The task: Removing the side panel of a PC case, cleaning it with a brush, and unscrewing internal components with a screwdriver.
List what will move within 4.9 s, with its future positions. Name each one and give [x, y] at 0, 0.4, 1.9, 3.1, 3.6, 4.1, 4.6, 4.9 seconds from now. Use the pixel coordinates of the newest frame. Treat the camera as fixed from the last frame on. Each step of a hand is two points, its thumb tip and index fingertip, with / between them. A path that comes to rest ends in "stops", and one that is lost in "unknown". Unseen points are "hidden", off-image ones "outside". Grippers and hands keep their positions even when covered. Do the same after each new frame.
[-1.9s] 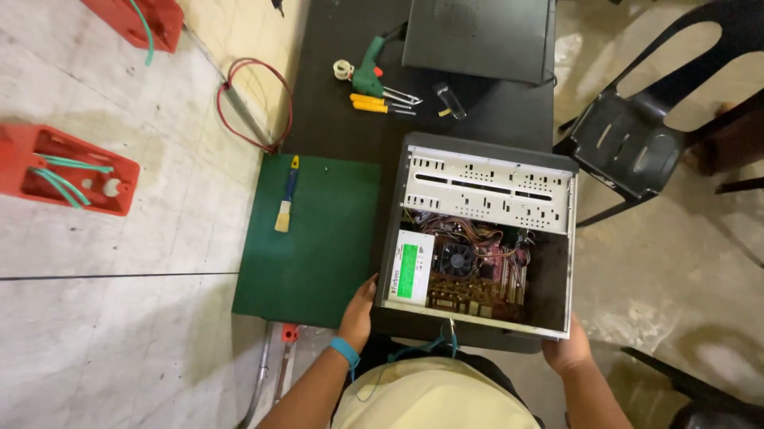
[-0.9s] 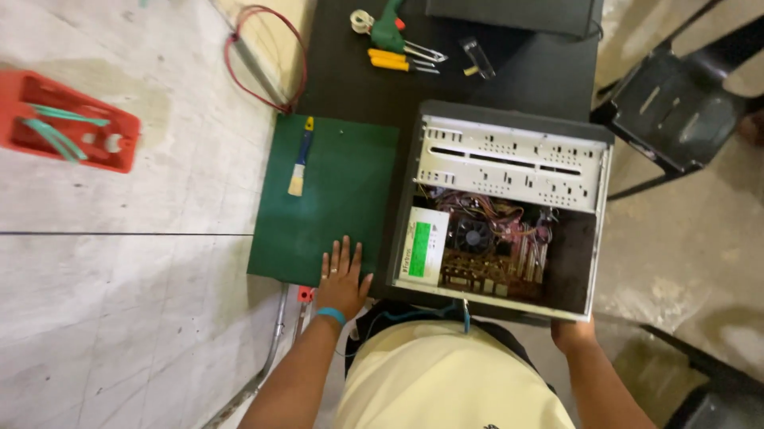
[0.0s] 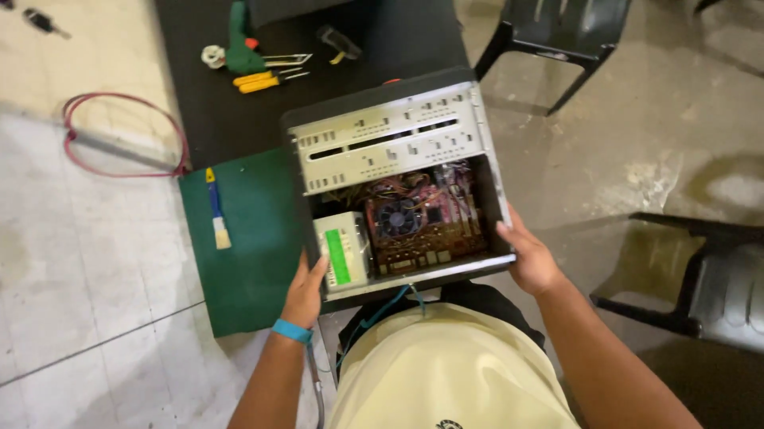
open PC case: [398, 187] [393, 184] [387, 222] [382, 223] [383, 220] [392, 218] [385, 178] [371, 185]
orange and black screwdriver: [389, 82] [389, 82] [389, 82] [371, 93] [359, 83] [570, 203] [550, 142] [454, 222]
left hand: [321, 259]/[308, 242] [309, 260]/[296, 238] [322, 299]/[300, 257] [317, 293]/[300, 269] [318, 296]/[298, 269] [320, 297]/[299, 266] [318, 254]/[294, 221] [292, 283]/[294, 258]
right hand: [497, 227]/[495, 197] [487, 250]/[492, 200] [484, 263]/[478, 197] [368, 108]/[367, 89] [371, 103]/[375, 92] [524, 220]/[519, 209] [508, 177]/[512, 165] [419, 236]/[409, 230]

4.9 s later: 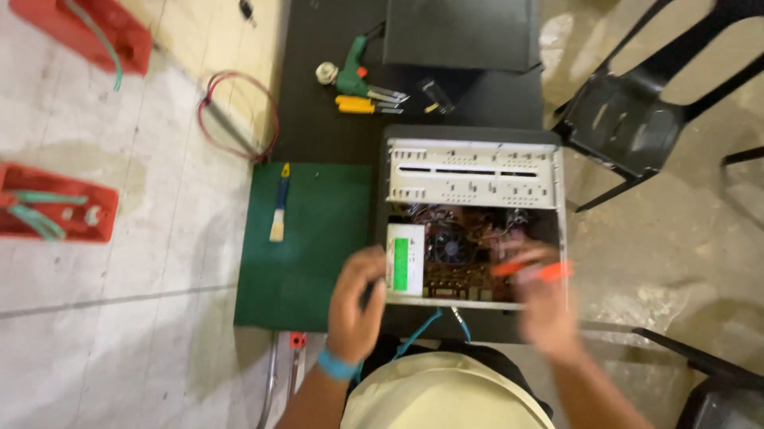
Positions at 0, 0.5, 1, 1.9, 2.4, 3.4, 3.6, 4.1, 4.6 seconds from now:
orange and black screwdriver: [549, 273] [346, 263] [320, 250] [353, 258] stops
left hand: [387, 282]/[391, 261] [357, 290]/[356, 271] [324, 282]/[308, 267] [352, 285]/[329, 263] [362, 296]/[346, 269] [361, 298]/[342, 271] [363, 300]/[342, 272] [346, 288]/[338, 255] [386, 259]/[375, 230]
right hand: [529, 273]/[517, 266] [417, 306]/[399, 274] [555, 286]/[560, 257] [558, 285]/[570, 252] [555, 285]/[560, 259] [556, 299]/[558, 256] [558, 301]/[565, 255] [563, 286]/[568, 252] [565, 264]/[564, 245]

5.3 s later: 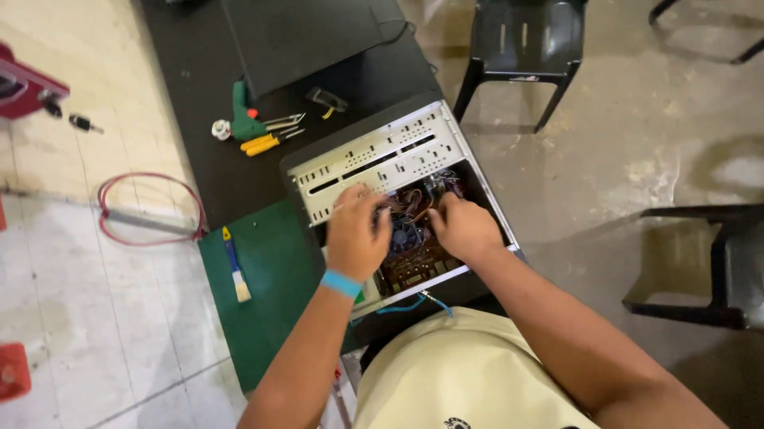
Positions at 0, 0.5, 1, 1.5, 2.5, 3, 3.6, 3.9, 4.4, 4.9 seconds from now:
orange and black screwdriver: hidden hidden hidden hidden [280, 305] [385, 244] [443, 147] [417, 135] [411, 134] [391, 137]
left hand: [384, 212]/[383, 202] [437, 182]/[418, 147] [435, 181]/[419, 145] [378, 188]/[381, 171] [298, 308]/[284, 307] [409, 243]/[408, 249] [445, 191]/[430, 197] [442, 190]/[438, 201] stops
right hand: [434, 213]/[441, 212] [428, 206]/[439, 214] [428, 213]/[439, 223] [431, 209]/[451, 223] [431, 240]/[452, 255] [445, 249]/[437, 230] [481, 128]/[485, 122] [443, 121]/[451, 110] [435, 118]/[444, 108] [397, 125]/[439, 110]

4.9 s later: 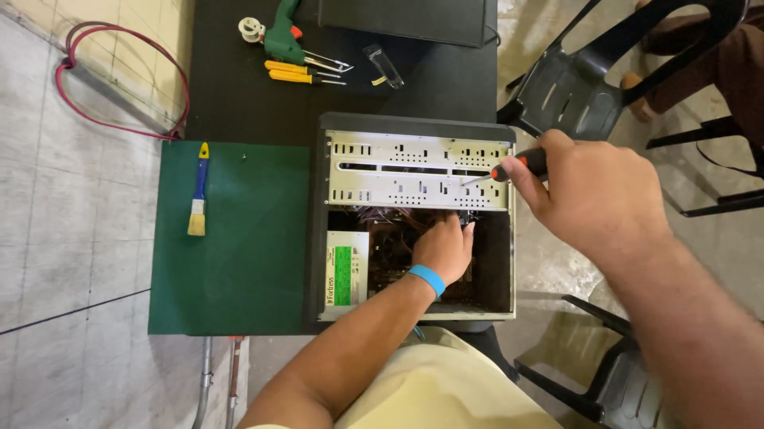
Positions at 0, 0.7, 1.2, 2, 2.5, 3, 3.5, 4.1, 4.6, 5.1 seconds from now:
orange and black screwdriver: [498, 174] [498, 176] [492, 184] [477, 184] [480, 187] [497, 174] [512, 182] stops
left hand: [472, 225]/[457, 233] [460, 192]/[459, 175] [464, 189]/[458, 187] stops
right hand: [509, 164]/[552, 169] [499, 149]/[520, 149] [482, 173]/[469, 126] [474, 151]/[476, 131] [488, 164]/[467, 148] [510, 183]/[514, 161] [516, 131]/[474, 141] [520, 183]/[508, 176] [526, 193]/[518, 171] [523, 178]/[517, 137]

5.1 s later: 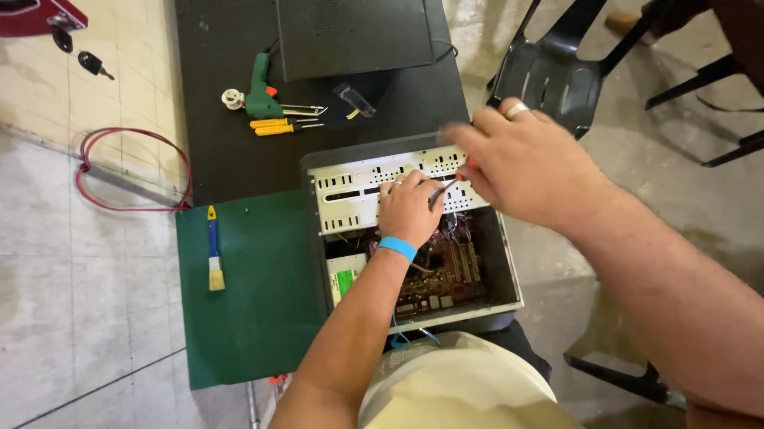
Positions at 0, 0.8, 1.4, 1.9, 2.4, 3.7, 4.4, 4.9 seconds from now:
orange and black screwdriver: [462, 174] [458, 175] [463, 175] [472, 175] [483, 173] [503, 172] [513, 167] [516, 170]
right hand: [475, 171]/[461, 137] [475, 183]/[452, 165] [475, 181]/[471, 147] [490, 181]/[486, 152] [502, 174]/[503, 148] [534, 167]/[542, 145] [554, 160]/[563, 144] [556, 161]/[565, 144]

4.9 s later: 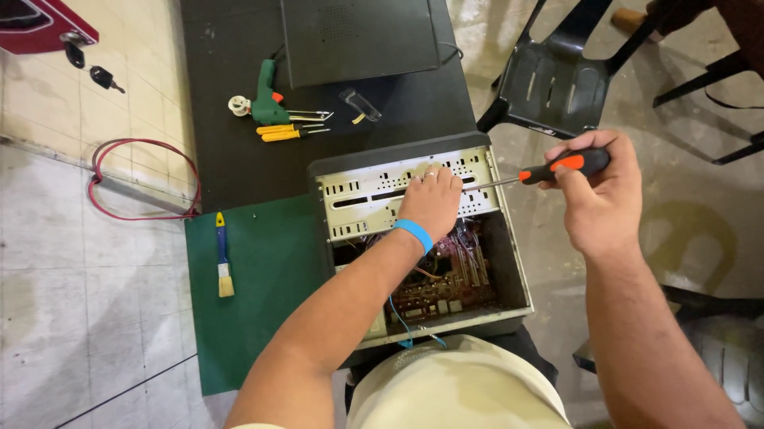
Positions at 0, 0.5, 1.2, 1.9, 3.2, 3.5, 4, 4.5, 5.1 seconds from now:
orange and black screwdriver: [525, 176] [522, 175] [494, 177] [484, 180] [496, 184] stops
right hand: [566, 167]/[575, 150] [560, 163]/[569, 148] [521, 166]/[526, 149] [499, 164]/[504, 152] [531, 158]/[527, 150] [530, 167]/[523, 155] [532, 164]/[524, 154] [531, 164]/[522, 152] [540, 159]/[530, 150]

